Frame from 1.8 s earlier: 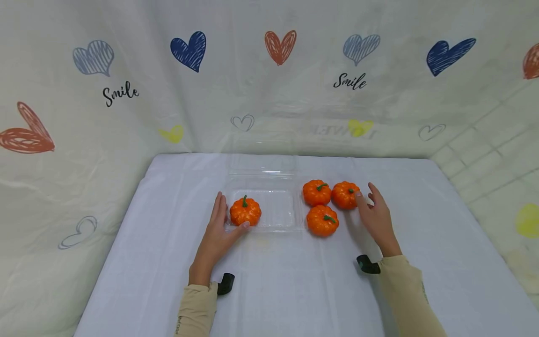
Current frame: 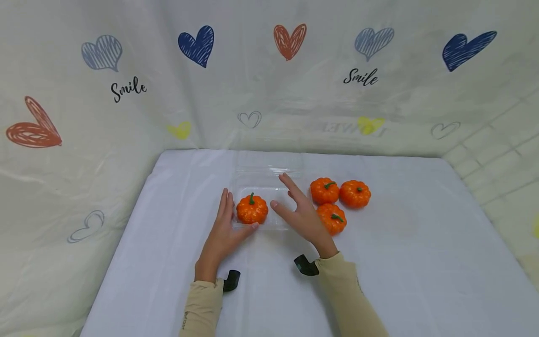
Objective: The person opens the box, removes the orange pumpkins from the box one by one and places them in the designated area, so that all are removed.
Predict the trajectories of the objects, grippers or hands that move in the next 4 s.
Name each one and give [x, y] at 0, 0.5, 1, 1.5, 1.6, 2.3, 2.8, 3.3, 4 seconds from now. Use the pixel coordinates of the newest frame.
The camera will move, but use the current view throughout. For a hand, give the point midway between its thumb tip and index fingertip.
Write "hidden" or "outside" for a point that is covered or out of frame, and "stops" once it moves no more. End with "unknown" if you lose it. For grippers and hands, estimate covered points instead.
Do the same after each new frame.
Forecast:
small orange pumpkin: [252, 210] [252, 210] [251, 209] [251, 208] [252, 206] [262, 197] [285, 197] [309, 195] [346, 197]
right hand: [283, 189] [259, 199] [257, 206] [259, 205] [260, 203] [273, 194] [296, 195] [322, 195] [359, 194]

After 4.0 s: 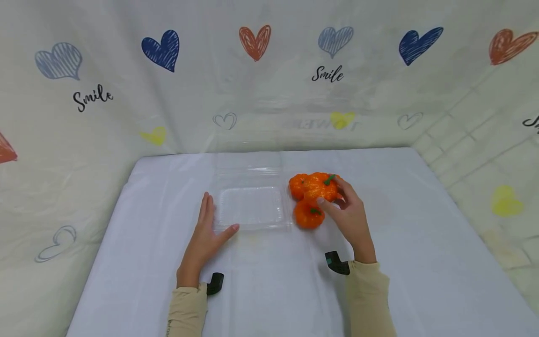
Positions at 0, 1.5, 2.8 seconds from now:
small orange pumpkin: [320, 190] [342, 209] [340, 214]
right hand: [332, 187] [354, 203] [350, 208]

